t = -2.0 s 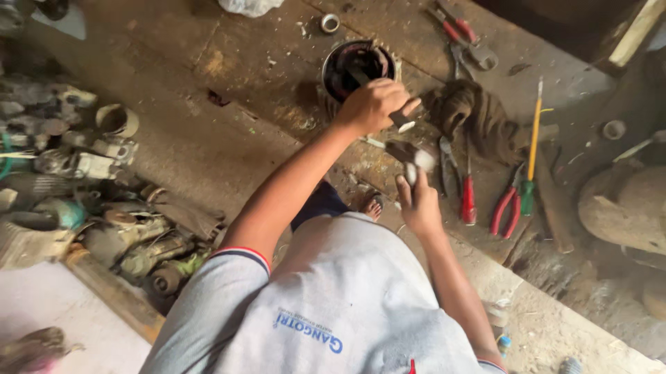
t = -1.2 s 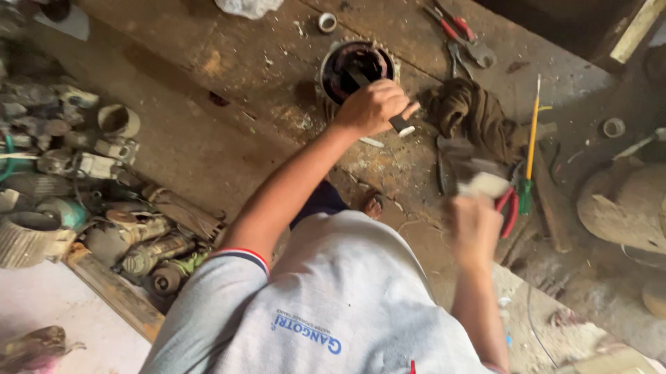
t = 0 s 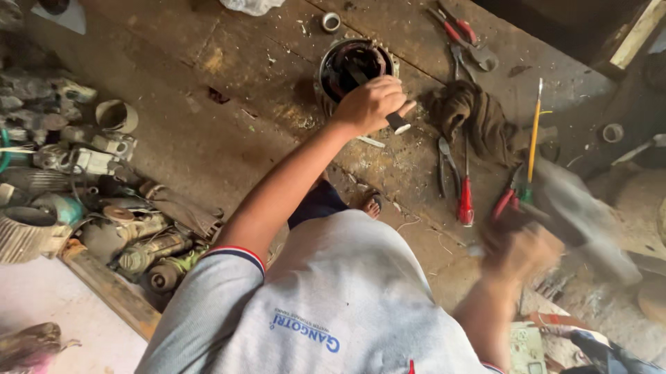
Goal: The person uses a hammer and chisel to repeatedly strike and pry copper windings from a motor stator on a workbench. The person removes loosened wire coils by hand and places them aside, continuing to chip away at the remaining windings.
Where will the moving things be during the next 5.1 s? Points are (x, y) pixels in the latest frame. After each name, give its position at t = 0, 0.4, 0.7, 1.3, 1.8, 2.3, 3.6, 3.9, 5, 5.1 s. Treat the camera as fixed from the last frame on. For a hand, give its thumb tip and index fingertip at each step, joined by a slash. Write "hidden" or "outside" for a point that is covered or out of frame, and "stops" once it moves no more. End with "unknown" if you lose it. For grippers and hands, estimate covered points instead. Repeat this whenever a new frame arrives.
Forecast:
steel hammer: (562, 223) (444, 162) (562, 298) (452, 179) (452, 218) (450, 214) (428, 225) (432, 227) (529, 350) (519, 352)
flat steel chisel: (379, 101) (382, 104) (380, 102) (377, 102) (370, 94) (334, 146) (371, 122) (378, 112) stops
left hand: (415, 109)/(398, 110) (414, 111)/(398, 110) (413, 107)/(395, 107) (410, 106)/(393, 111) (405, 91)/(380, 102) (380, 126)/(369, 87) (407, 162)/(379, 154) (415, 146)/(394, 140) (412, 136)/(388, 139) (411, 135)/(387, 138)
right hand: (504, 218)/(503, 222) (432, 175)/(433, 177) (495, 217)/(489, 210) (438, 191)/(436, 185) (442, 226)/(441, 221) (440, 223)/(438, 224) (419, 232)/(413, 236) (421, 235)/(416, 239) (513, 319)/(486, 295) (476, 284)/(456, 268)

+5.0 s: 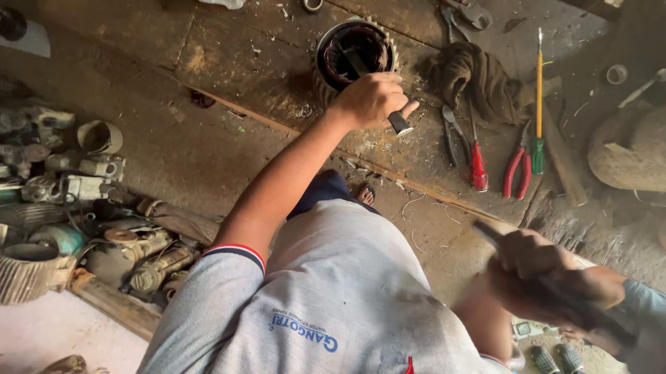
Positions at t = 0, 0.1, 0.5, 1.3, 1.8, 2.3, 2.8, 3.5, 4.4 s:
steel hammer: (567, 301) (557, 305) (509, 192) (468, 204) (571, 275) (585, 230) (456, 174) (611, 209) (413, 149)
flat steel chisel: (377, 93) (375, 92) (375, 92) (375, 91) (377, 91) (377, 87) (381, 89) (373, 74) (375, 80)
left hand: (415, 107)/(390, 114) (414, 106)/(389, 113) (413, 106)/(387, 110) (413, 102)/(390, 107) (412, 103)/(392, 107) (412, 100)/(391, 107) (413, 102)/(393, 105) (407, 92)/(389, 96) (411, 95)/(390, 99)
right hand: (547, 273)/(515, 254) (503, 245)/(480, 233) (484, 211)/(470, 211) (427, 179)/(422, 180) (478, 203)/(466, 200) (521, 212)/(508, 215) (457, 200)/(455, 198) (535, 231)/(526, 212) (414, 166)/(410, 167)

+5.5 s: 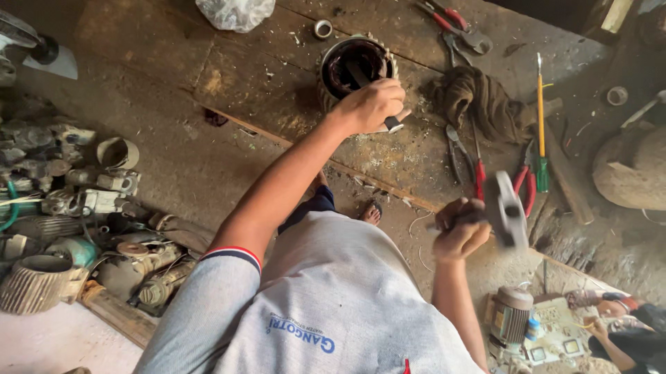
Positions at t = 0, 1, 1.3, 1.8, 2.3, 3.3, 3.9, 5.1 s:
steel hammer: (494, 213) (442, 175) (428, 170) (428, 169) (433, 173) stops
flat steel chisel: (374, 97) (364, 98) (338, 50) (324, 153) (383, 176) (432, 187) (439, 198) (449, 195)
dark copper wire coil: hidden hidden hidden (354, 64) (354, 64) (354, 64) (373, 80) outside
left hand: (406, 111)/(389, 115) (398, 112)/(376, 112) (361, 33)/(355, 54) (356, 149)/(344, 154) (418, 217)/(420, 208) (347, 92)/(350, 77) (389, 68)/(402, 69) outside
right hand: (466, 217)/(459, 206) (435, 188)/(442, 191) (428, 185)/(439, 184) (423, 181)/(437, 178) (401, 186)/(400, 176) (430, 200)/(428, 187) (436, 210)/(433, 199) (446, 208)/(444, 197)

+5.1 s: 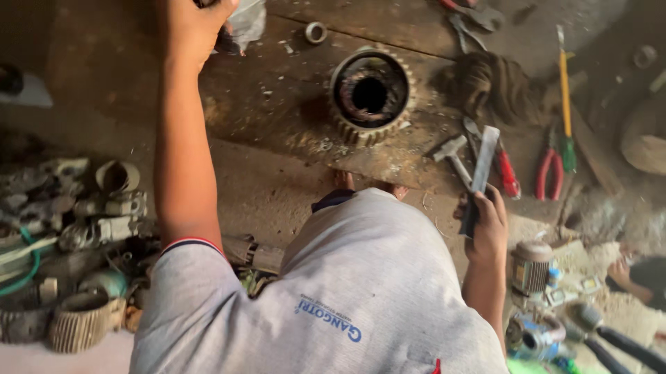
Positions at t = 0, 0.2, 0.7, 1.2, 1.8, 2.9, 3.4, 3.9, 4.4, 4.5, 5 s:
flat steel chisel: (479, 181) (477, 178) (474, 169) (482, 164) (489, 169) (466, 168) (487, 174) (452, 156) (417, 145) (410, 140) (403, 130)
ribbed motor stator: (370, 96) (370, 96) (370, 96) (371, 85) (362, 104) (377, 101) (383, 109) stops
dark copper wire coil: (211, 10) (184, 64) (214, 81) stops
left hand: (236, 2)/outside (201, 63)/(174, 46) (216, 98)/(179, 61) (412, 132)/(387, 101) (355, 141)/(355, 118) (355, 90)/(353, 59) (357, 106)/(341, 88) (487, 218)/(493, 213) (461, 193)/(440, 182) (454, 181)/(431, 175) (443, 164)/(424, 162)
right hand: (478, 194)/(473, 183) (478, 190)/(472, 181) (477, 182)/(471, 173) (483, 180)/(477, 168) (491, 184)/(486, 171) (477, 183)/(463, 173) (501, 185)/(484, 178) (473, 168)/(455, 158) (469, 170)/(475, 160) (471, 166)/(474, 160) (475, 164)/(477, 158)

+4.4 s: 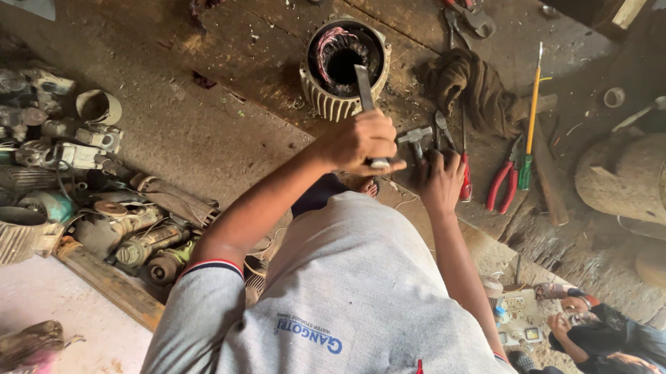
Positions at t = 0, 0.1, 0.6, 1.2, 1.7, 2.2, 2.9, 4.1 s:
steel hammer: (418, 150) (418, 150) (418, 150) (418, 150) (418, 150) (420, 146) (413, 184) (354, 176)
flat steel chisel: (369, 114) (365, 108) (361, 97) (356, 94) (361, 94) (353, 88) (357, 90) (345, 92)
left hand: (399, 170)/(383, 156) (396, 158)/(378, 148) (391, 140)/(375, 133) (387, 138)/(369, 132) (390, 138)/(374, 130) (383, 122)/(356, 117) (385, 125)/(355, 116) (370, 130)/(342, 114)
right hand: (424, 160)/(432, 152) (427, 157)/(432, 152) (431, 156)/(434, 151) (432, 157)/(436, 153) (429, 156)/(435, 151) (420, 160)/(430, 161) (412, 195)/(412, 198) (347, 185)/(349, 179)

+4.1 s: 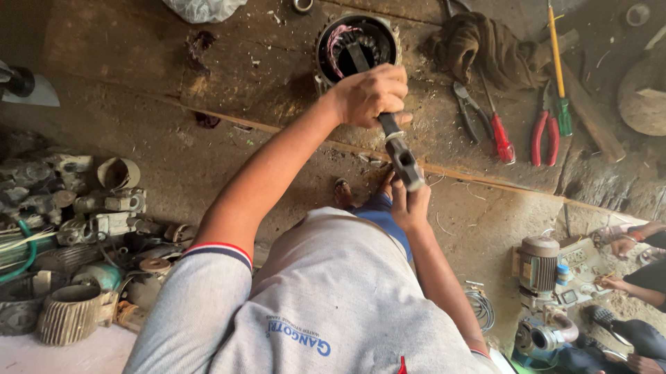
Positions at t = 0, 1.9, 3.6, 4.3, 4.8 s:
steel hammer: (404, 171) (577, 274) (556, 204) (580, 297) (561, 213)
flat steel chisel: (375, 91) (375, 84) (370, 76) (372, 78) (367, 79)
left hand: (409, 122)/(376, 114) (411, 102)/(386, 107) (409, 93)/(382, 100) (409, 92)/(384, 99) (406, 89)/(380, 96)
right hand: (398, 182)/(397, 176) (554, 249)/(535, 230) (523, 224)/(512, 225) (550, 241)/(540, 230) (518, 231)/(517, 220)

